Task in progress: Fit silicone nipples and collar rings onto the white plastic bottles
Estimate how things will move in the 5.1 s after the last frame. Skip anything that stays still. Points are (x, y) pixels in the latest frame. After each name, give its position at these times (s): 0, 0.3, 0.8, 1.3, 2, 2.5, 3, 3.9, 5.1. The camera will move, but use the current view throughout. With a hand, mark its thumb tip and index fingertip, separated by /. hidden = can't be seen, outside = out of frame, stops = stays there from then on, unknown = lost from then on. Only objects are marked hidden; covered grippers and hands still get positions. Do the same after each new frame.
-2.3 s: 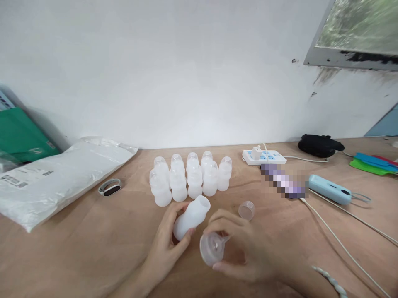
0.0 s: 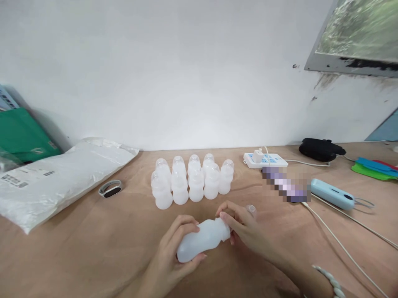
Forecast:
white plastic bottle: (200, 240) (194, 229) (198, 235) (201, 241) (191, 223) (189, 223) (190, 228) (191, 229) (193, 231)
collar ring with silicone nipple: (224, 228) (219, 221) (223, 225) (224, 230) (213, 209) (211, 209) (216, 221) stops
clear plastic bottle cap: (251, 212) (251, 212) (251, 212) (251, 212) (250, 214) (231, 199) (226, 218) (223, 222) (223, 222)
left hand: (199, 248)/(201, 232) (193, 233)/(192, 221) (197, 243)/(197, 229) (199, 252)/(200, 233) (191, 230)/(186, 218) (189, 226)/(185, 215) (190, 230)/(187, 220) (188, 226)/(187, 221) (196, 236)/(188, 222)
right hand: (219, 212)/(218, 219) (219, 230)/(215, 211) (217, 217)/(219, 222) (218, 232)/(229, 229) (236, 210)/(247, 207) (228, 208)/(224, 193) (216, 235)/(211, 212) (213, 233)/(211, 210) (215, 234)/(214, 215)

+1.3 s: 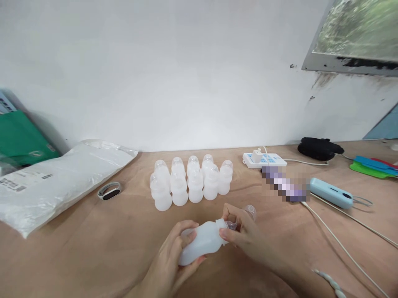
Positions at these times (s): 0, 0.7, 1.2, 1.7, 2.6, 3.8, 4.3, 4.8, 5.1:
white plastic bottle: (200, 243) (190, 225) (188, 224) (189, 230) (190, 230) (192, 233) (207, 237) (225, 210) (233, 196)
collar ring with silicone nipple: (223, 231) (212, 210) (210, 210) (215, 222) (215, 224) (216, 224) (222, 217) (231, 199) (237, 186)
clear plastic bottle cap: (249, 214) (248, 215) (230, 200) (225, 220) (222, 222) (224, 222) (226, 210) (234, 193) (239, 181)
left hand: (198, 254)/(199, 235) (190, 232)/(185, 219) (189, 228)/(184, 217) (189, 232)/(186, 222) (187, 228)/(186, 222) (195, 237)/(187, 224) (206, 261)/(205, 237) (202, 247)/(206, 225) (201, 246)/(206, 226)
right hand: (217, 233)/(228, 231) (235, 211)/(246, 208) (227, 209)/(223, 194) (215, 236)/(210, 213) (212, 235)/(211, 211) (214, 236)/(213, 217) (210, 241)/(210, 222) (224, 218)/(224, 206) (230, 202)/(233, 194)

